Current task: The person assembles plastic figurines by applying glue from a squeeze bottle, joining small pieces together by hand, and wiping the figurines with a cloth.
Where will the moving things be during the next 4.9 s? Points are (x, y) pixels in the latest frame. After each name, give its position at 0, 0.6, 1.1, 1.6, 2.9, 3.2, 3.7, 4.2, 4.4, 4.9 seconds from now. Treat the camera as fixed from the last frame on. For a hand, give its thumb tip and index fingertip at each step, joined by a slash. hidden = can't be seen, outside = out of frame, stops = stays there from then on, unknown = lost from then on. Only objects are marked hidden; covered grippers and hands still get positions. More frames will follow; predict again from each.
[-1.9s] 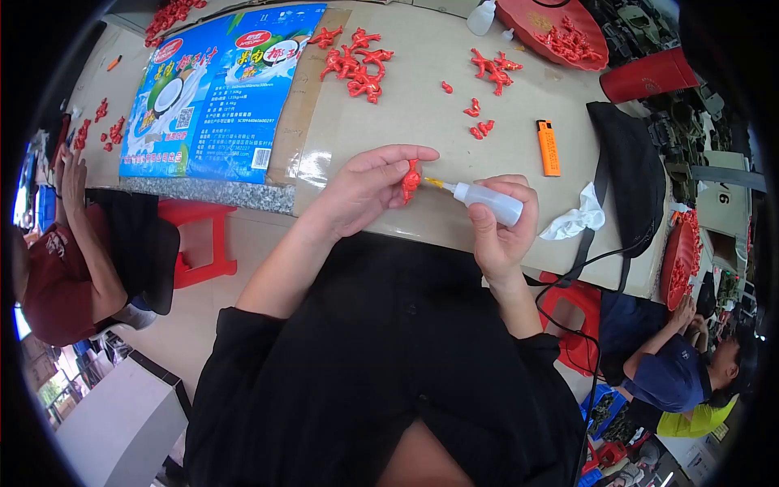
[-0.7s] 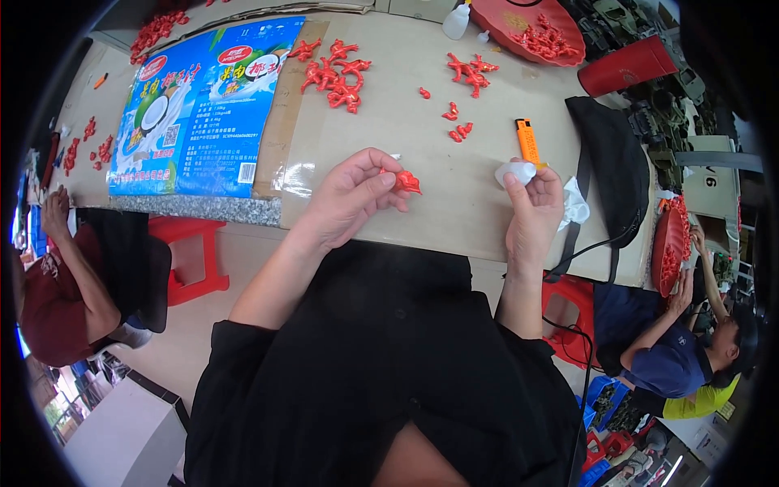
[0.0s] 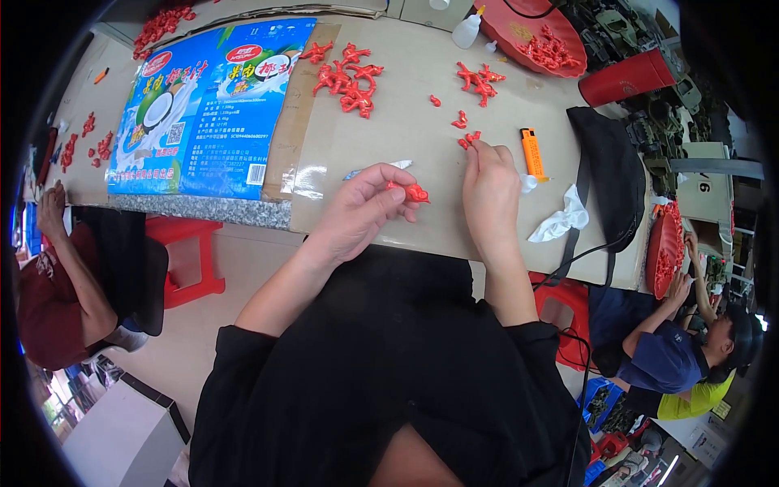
red plastic figurine: (413, 192) (415, 197) (415, 198) (424, 208) (421, 215) (427, 212) (422, 206) stops
small red plastic figurine part: (464, 144) (460, 134) (448, 175) (446, 204) (434, 219) stops
left hand: (401, 190)/(412, 184) (408, 203)/(415, 193) (409, 202)/(419, 191) (418, 211)/(426, 201) (416, 220)/(426, 211) (421, 215)/(428, 203) stops
right hand: (476, 152)/(479, 145) (465, 149)/(469, 143) (454, 182)/(452, 174) (455, 209)/(453, 200) (439, 225)/(441, 220) (444, 220)/(444, 214) (443, 214)/(441, 213) stops

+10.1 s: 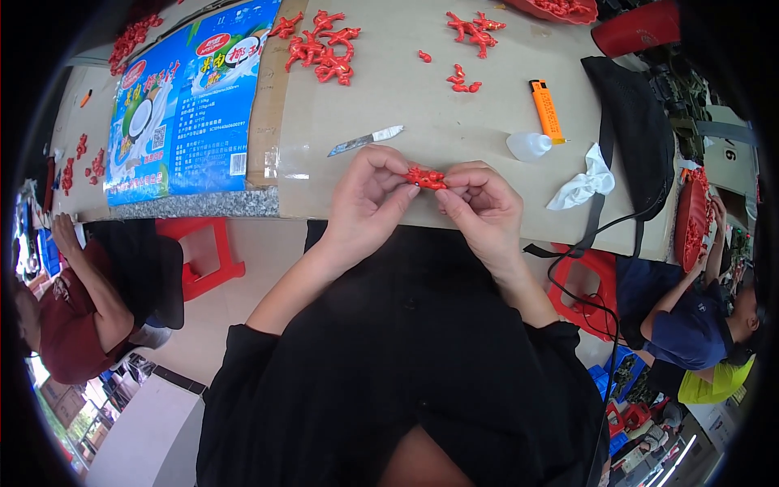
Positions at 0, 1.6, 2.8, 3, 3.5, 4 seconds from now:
red plastic figurine: (424, 178) (420, 176) (419, 173) (420, 177) (420, 174) (462, 21)
left hand: (415, 192)/(406, 172) (418, 188)/(423, 169) (422, 186)/(425, 166) (420, 188)/(426, 166) (423, 187)/(423, 169) (467, 26)/(461, 17)
right hand: (443, 197)/(449, 182) (440, 184)/(437, 186) (442, 180)/(439, 184) (442, 183)/(439, 187) (440, 183)/(435, 182) (461, 193)/(454, 181)

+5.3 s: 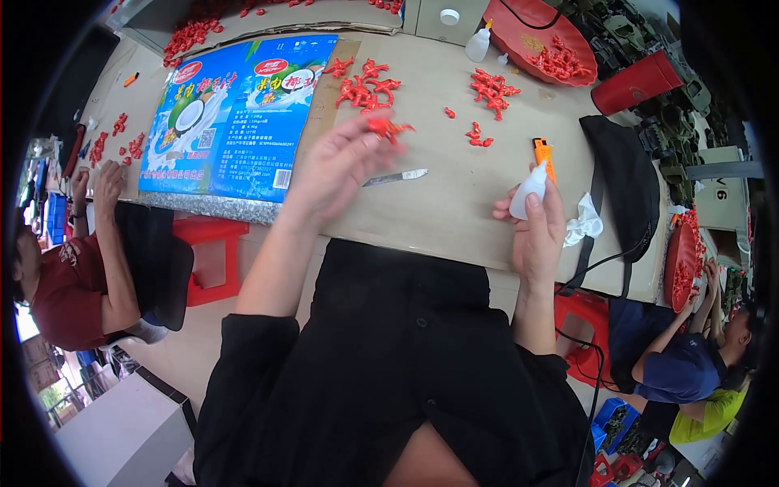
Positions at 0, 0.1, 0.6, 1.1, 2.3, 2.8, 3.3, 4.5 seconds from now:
translucent glue squeeze bottle with yellow nozzle: (528, 195) (522, 188) (528, 178) (509, 204) (502, 209) (498, 210) (497, 210) (516, 195)
red plastic figurine: (386, 127) (413, 157) (435, 184) stops
left hand: (375, 137)/(387, 110) (402, 167)/(420, 145) (444, 196)/(443, 175) (438, 198)/(433, 175) (437, 200)/(432, 180) (438, 200)/(433, 180) stops
right hand: (530, 196)/(533, 175) (526, 192)/(526, 171) (544, 184)/(530, 164) (502, 206)/(514, 189) (491, 213)/(506, 197) (487, 214)/(503, 197) (483, 215)/(501, 198) (526, 196)/(520, 182)

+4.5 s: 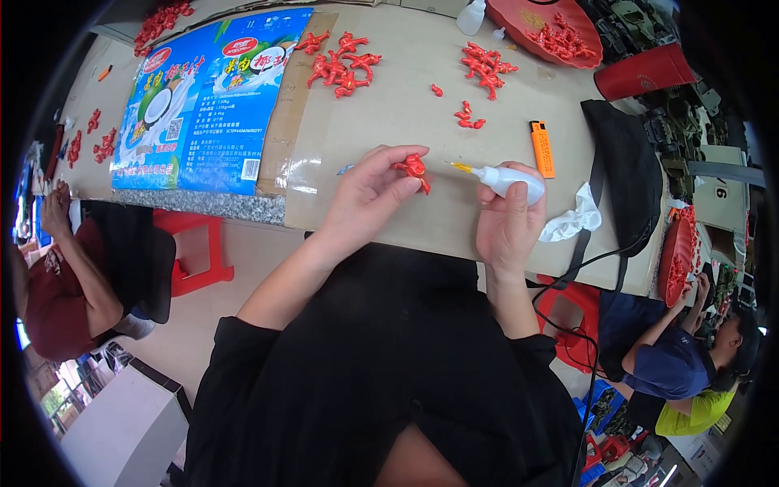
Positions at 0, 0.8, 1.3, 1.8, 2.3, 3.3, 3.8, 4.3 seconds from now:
translucent glue squeeze bottle with yellow nozzle: (511, 184) (493, 193) (488, 200) (484, 199) (485, 201) (488, 202) (488, 207) (516, 183)
red plastic figurine: (414, 168) (408, 198) (408, 201) (407, 201) (407, 201) (413, 181) (413, 182) (410, 175)
left hand: (421, 184)/(424, 161) (401, 185)/(430, 189) (397, 187)/(430, 195) unknown
right hand: (523, 187)/(516, 170) (498, 190)/(497, 175) (483, 201)/(491, 184) (477, 201)/(488, 183) (477, 203)/(488, 185) (485, 201)/(492, 187) (479, 204)/(491, 191) (512, 185)/(524, 169)

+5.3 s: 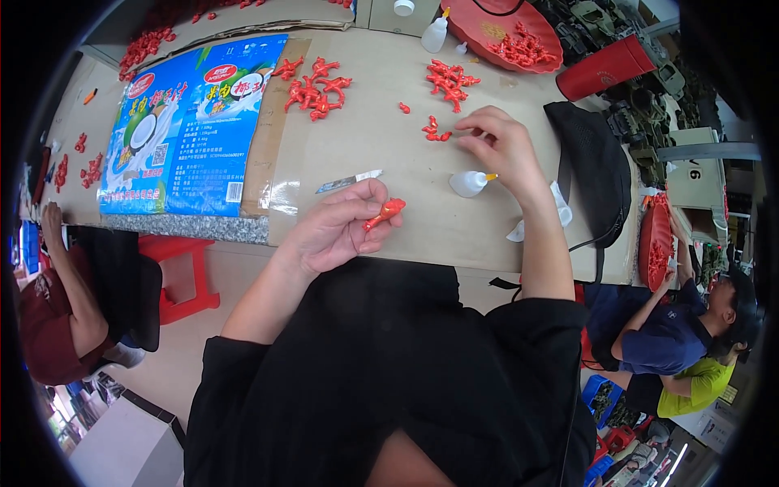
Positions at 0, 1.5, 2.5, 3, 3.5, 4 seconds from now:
red plastic figurine: (388, 211) (393, 225) stops
small red plastic figurine part: (446, 136) (406, 230) (404, 234) (402, 233) stops
left hand: (378, 207)/(383, 203) (387, 227)/(395, 221) (391, 231)/(398, 224) (388, 230)/(401, 219) (392, 235)/(404, 221) (390, 232)/(401, 215)
right hand: (467, 141)/(465, 133) (418, 239)/(418, 229) (416, 241)/(414, 234) (412, 238)/(411, 231) stops

